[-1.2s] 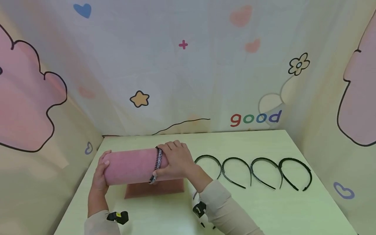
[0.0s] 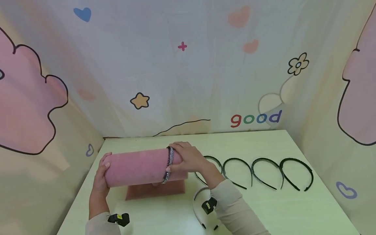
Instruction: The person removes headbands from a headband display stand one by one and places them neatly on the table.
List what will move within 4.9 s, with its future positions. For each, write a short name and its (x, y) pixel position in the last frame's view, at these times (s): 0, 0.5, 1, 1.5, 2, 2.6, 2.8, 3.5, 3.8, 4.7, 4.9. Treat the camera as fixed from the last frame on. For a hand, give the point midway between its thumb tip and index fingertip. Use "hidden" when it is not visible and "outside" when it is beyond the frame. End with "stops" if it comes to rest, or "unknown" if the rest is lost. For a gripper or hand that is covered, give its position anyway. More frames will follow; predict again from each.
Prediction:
sparkly toothed headband: (169, 164) (171, 163) (170, 163) (170, 163) (174, 163) (178, 162) (179, 162) (186, 162) (189, 163) (203, 168) (206, 169)
right hand: (172, 154) (174, 153) (173, 154) (172, 154) (176, 154) (179, 155) (179, 155) (186, 154) (189, 155) (205, 161) (208, 162)

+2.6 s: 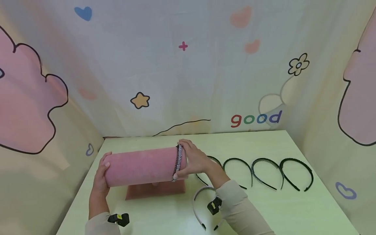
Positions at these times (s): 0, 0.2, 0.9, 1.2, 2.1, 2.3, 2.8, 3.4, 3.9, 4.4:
sparkly toothed headband: (179, 162) (180, 162) (186, 162) (189, 163) (203, 168) (206, 169) (218, 176) (229, 185) (243, 193) (248, 197)
right hand: (179, 155) (180, 155) (187, 154) (190, 155) (205, 161) (209, 162) (220, 169) (231, 178) (245, 182) (246, 183)

